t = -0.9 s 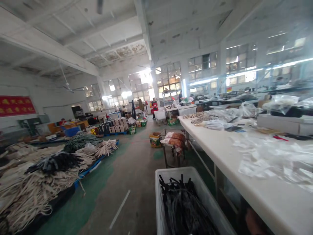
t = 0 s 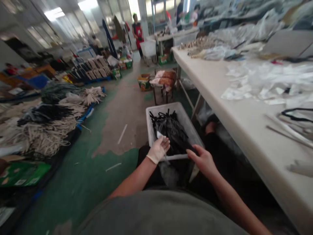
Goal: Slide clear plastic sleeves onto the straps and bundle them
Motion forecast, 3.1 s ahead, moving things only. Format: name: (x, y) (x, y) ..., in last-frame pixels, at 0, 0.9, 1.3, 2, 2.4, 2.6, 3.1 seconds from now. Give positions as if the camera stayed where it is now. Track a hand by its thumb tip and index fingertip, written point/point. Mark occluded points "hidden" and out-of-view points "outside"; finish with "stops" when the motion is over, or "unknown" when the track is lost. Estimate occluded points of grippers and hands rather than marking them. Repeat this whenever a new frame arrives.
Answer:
black strap: (184, 146) (181, 151) (180, 152) (183, 151) (182, 153) (182, 156) (185, 163)
clear plastic sleeve: (160, 136) (163, 140) (163, 140) (164, 141) (165, 141) (167, 144) (166, 150)
left hand: (163, 138)/(165, 139) (163, 138)/(166, 140) (165, 139)/(168, 141) (165, 140)/(168, 142) (166, 141)/(169, 142) (171, 146)/(173, 147) (172, 153)/(175, 154)
right hand: (187, 152)/(189, 155) (184, 156)/(186, 160) (183, 158)/(185, 162) (187, 158)/(189, 162) (185, 159)/(186, 163) (185, 160)/(186, 163) (187, 166)/(190, 175)

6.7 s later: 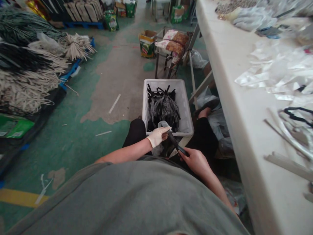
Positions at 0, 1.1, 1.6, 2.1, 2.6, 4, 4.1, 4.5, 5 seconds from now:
black strap: (177, 146) (177, 141) (191, 158) (173, 161) (188, 131) hidden hidden hidden hidden
clear plastic sleeve: (164, 125) (173, 131) (184, 150) (173, 161) (183, 148) hidden hidden hidden hidden
black strap: hidden hidden hidden hidden hidden (262, 173) (257, 173) (283, 169) (229, 114)
clear plastic sleeve: hidden hidden hidden hidden hidden hidden hidden (185, 137) (201, 122)
left hand: (172, 128)/(171, 130) (174, 130)/(176, 132) (160, 114)/(168, 117) (183, 126)/(185, 131) (195, 139)/(192, 139) (167, 138)/(166, 137) (166, 146)/(167, 144) (180, 135)/(180, 134) (195, 139)/(194, 139)
right hand: (178, 149)/(180, 155) (181, 140)/(173, 135) (218, 172)/(212, 170) (203, 121)/(193, 120) (188, 131)/(185, 136) (310, 155)/(305, 153) (312, 156)/(305, 155) (292, 132)/(264, 134) (215, 104)/(207, 109)

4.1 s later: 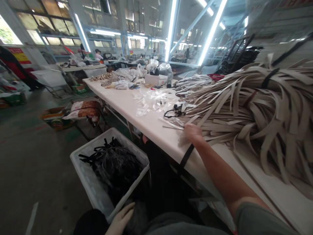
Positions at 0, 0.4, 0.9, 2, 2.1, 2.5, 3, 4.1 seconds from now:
black strap: (187, 156) (178, 155) (136, 149) (143, 156) (142, 166) (140, 188) (139, 190) (131, 199)
clear plastic sleeve: hidden (138, 183) (128, 169) (129, 170) (126, 171) (130, 187) (134, 188) (112, 184)
left hand: (133, 210)/(135, 204) (131, 188)/(133, 183) (133, 189)/(138, 183) (123, 196)/(124, 202) (120, 194)/(124, 199) (124, 192)/(130, 195) (133, 193)/(136, 197) (118, 183)/(119, 186)
right hand: (186, 130)/(185, 131) (162, 137)/(161, 142) (124, 151)/(123, 156) (135, 148)/(135, 153) (135, 159)/(137, 165) (132, 184)/(136, 193) (127, 192)/(131, 190) (128, 207)/(135, 222)

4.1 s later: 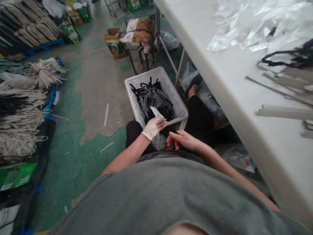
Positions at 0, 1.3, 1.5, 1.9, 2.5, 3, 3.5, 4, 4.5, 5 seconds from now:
black strap: (171, 130) (169, 128) (166, 128) (168, 127) (169, 124) (169, 118) (172, 127) (169, 124) (171, 126) (171, 125)
clear plastic sleeve: (156, 113) (162, 116) (153, 117) (152, 116) (158, 119) (154, 118) (151, 117) (148, 117) (158, 120) (154, 121)
left hand: (161, 115)/(162, 118) (170, 121)/(171, 125) (160, 118)/(161, 121) (162, 120)/(164, 123) (162, 119)/(165, 120) (161, 116)/(162, 117) unknown
right hand: (167, 133)/(168, 144) (162, 128)/(163, 136) (170, 133)/(167, 131) (172, 129)/(170, 119) (171, 126)/(169, 115) (170, 121)/(172, 121) (174, 127)/(180, 133) (171, 126)/(176, 132) (173, 127)/(177, 134) (182, 145)/(175, 130)

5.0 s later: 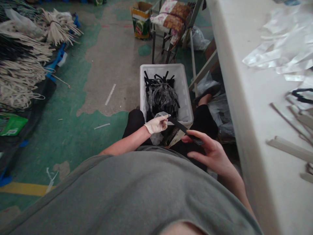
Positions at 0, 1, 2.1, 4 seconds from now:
black strap: (179, 126) (170, 141) (190, 121) hidden
clear plastic sleeve: (161, 117) (166, 133) (176, 133) hidden
left hand: (166, 117)/(168, 117) (156, 104)/(161, 103) (180, 137)/(180, 136) (153, 93)/(155, 95)
right hand: (188, 149)/(186, 133) (196, 150)/(190, 155) (206, 105)/(200, 104) unknown

